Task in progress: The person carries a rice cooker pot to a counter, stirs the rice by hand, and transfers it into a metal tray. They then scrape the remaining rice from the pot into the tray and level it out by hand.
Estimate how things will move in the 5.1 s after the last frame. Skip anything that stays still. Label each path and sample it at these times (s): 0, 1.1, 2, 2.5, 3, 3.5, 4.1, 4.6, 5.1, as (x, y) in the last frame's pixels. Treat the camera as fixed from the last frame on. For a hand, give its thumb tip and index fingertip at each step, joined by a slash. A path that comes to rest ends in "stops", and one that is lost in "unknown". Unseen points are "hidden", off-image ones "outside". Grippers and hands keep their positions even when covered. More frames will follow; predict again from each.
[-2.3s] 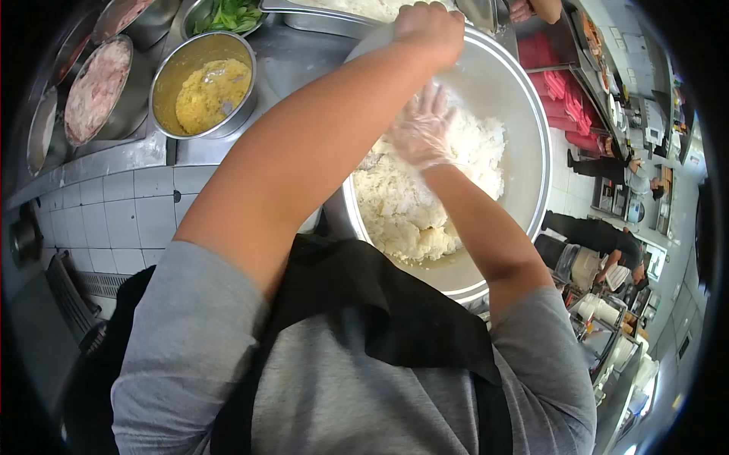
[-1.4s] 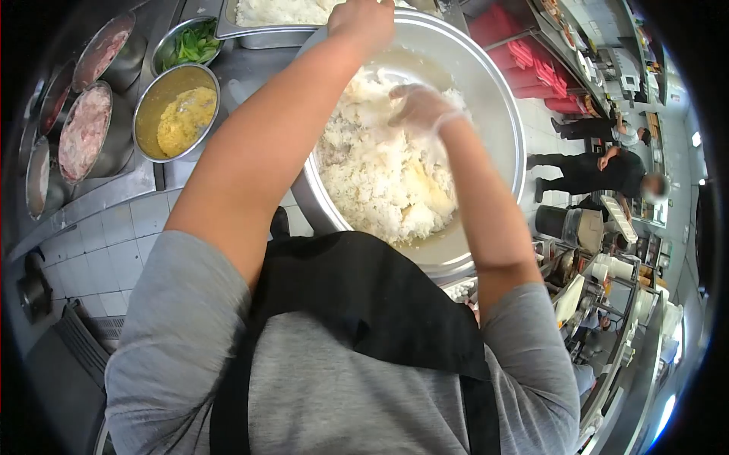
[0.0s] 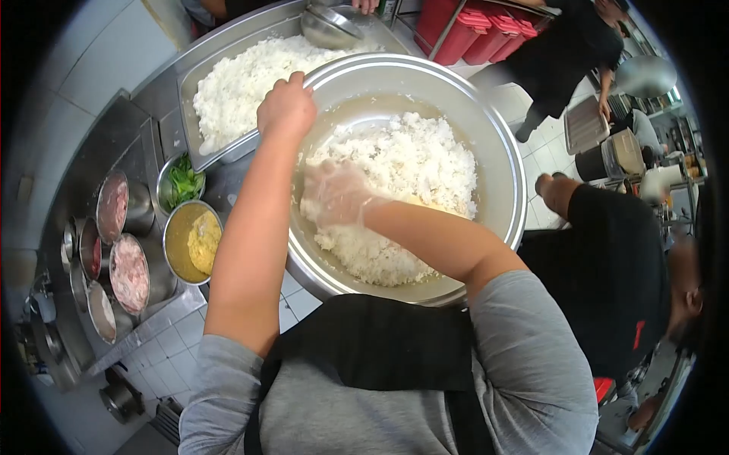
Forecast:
large metal rice cooker pot: (401, 182) (393, 181) (401, 180) (409, 185) (399, 176) (382, 175) (389, 186) (389, 181) (390, 177)
right hand: (322, 205)/(319, 189) (380, 146)/(378, 135) (327, 174)/(330, 164) (438, 144)/(433, 145) (378, 157)/(379, 123) (327, 154)/(319, 125) (423, 161)/(422, 159) (315, 184)/(316, 180) (320, 164)/(323, 158)

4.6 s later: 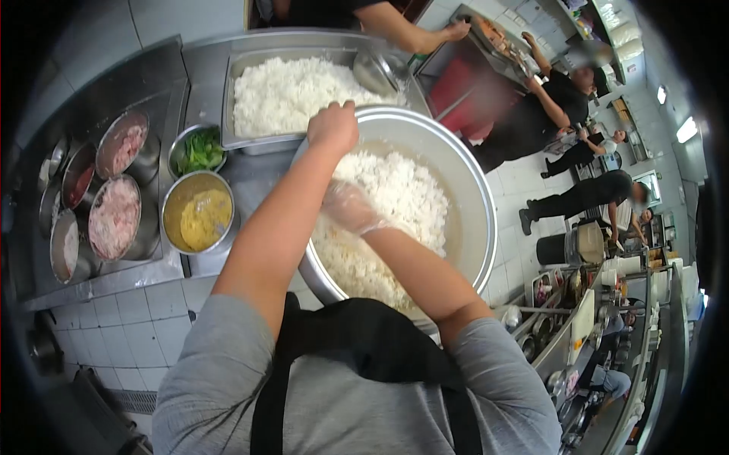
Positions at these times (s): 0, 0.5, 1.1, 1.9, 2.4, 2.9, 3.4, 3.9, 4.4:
large metal rice cooker pot: (394, 216) (396, 213) (394, 220) (403, 221) (390, 218) (393, 218) (414, 217) (419, 223) (420, 227)
left hand: (351, 120)/(348, 110) (351, 120)/(348, 111) (352, 120)/(347, 111) (360, 123)/(344, 112) (361, 120)/(327, 118) (322, 224)/(300, 194) (438, 307)/(414, 329) (425, 310)/(400, 329) (423, 317)/(395, 337)
right hand: (329, 200)/(330, 197) (331, 186)/(334, 181) (329, 204)/(333, 201) (473, 195)/(468, 189) (491, 219)/(488, 211) (495, 208)/(494, 201) (479, 194)/(469, 188) (346, 242)/(327, 231) (455, 206)/(437, 208)

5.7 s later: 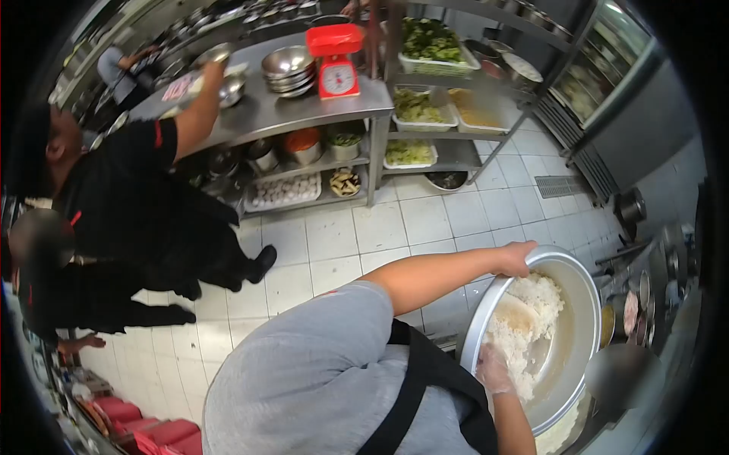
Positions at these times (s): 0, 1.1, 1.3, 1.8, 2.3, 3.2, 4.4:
large metal rice cooker pot: (531, 339) (535, 343) (532, 344) (530, 350) (515, 349) (513, 350) (520, 359)
stacked small steel bowls: outside outside outside outside outside outside (547, 327)
left hand: (523, 276)/(536, 248) (531, 272)/(544, 249) (528, 272)/(542, 251) (527, 272)/(543, 251) (519, 264)/(536, 248) (507, 277)/(519, 264) (511, 301)/(523, 277)
right hand: (475, 359)/(477, 354) (518, 293)/(518, 291) (521, 334)/(524, 313) (498, 348)/(503, 344) (516, 335)/(515, 332) outside (554, 451)/(561, 444)

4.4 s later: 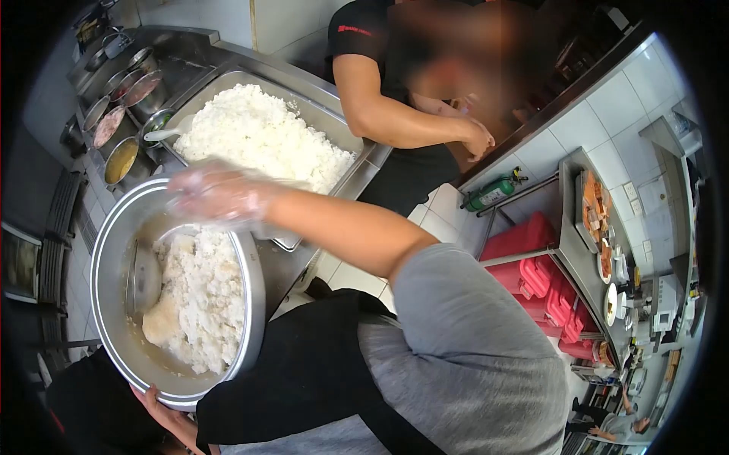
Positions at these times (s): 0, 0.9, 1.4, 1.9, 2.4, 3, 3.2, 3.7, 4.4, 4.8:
large metal rice cooker pot: (177, 290) (179, 293) (185, 294) stops
left hand: (152, 388)/(134, 374) (159, 389)/(142, 383) (156, 389)/(141, 387) (158, 392)/(144, 391) stops
right hand: (181, 210)/(178, 192) (283, 175)/(283, 175) (234, 169)/(246, 159) (283, 190)/(290, 172) (294, 170)/(285, 172) (242, 197)/(245, 193) (254, 192)/(257, 190) (245, 134)/(241, 136) (252, 155)/(258, 157) (307, 158)/(300, 149)

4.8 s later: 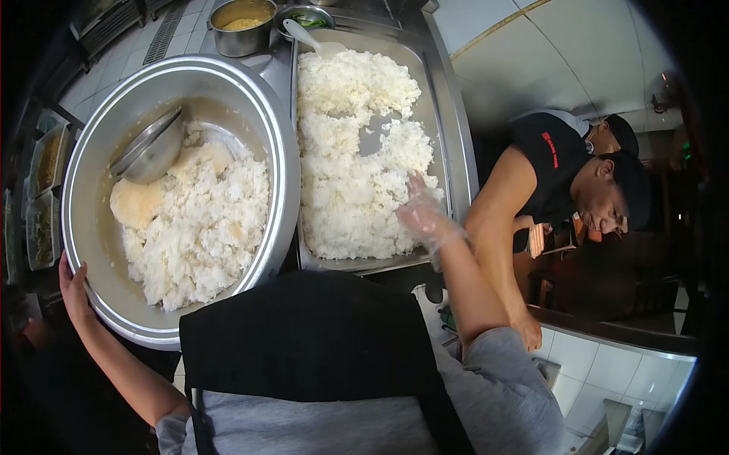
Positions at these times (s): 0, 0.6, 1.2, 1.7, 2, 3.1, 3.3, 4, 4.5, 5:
white plastic rice paddle: (305, 38) (305, 38) (305, 38) (305, 38) (305, 38) (299, 34) (310, 34) (428, 183) (447, 217) (447, 216)
right hand: (397, 206)/(398, 189) (381, 59)/(382, 58) (382, 115)/(374, 119) (377, 205)/(381, 174) (369, 207)/(376, 178) (297, 43)/(303, 35) (305, 38)/(315, 27) (453, 219)/(453, 207) (420, 159)/(428, 160) (302, 68)/(305, 69)

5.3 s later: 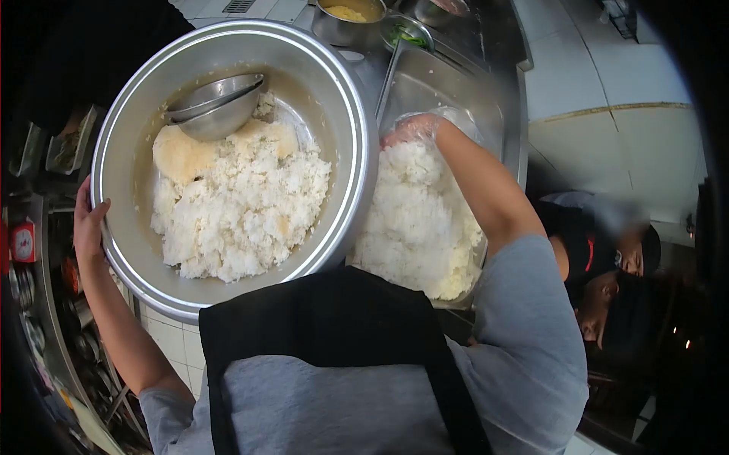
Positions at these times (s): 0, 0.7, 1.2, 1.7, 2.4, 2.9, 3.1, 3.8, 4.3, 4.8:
right hand: (389, 153)/(384, 159) (371, 253)/(402, 203) (433, 110)/(435, 99) (426, 154)/(426, 154) (435, 231)/(434, 202) (384, 253)/(385, 234) (390, 264)/(388, 250) (422, 182)/(419, 183) (415, 103)/(418, 107) (415, 175)/(415, 159)

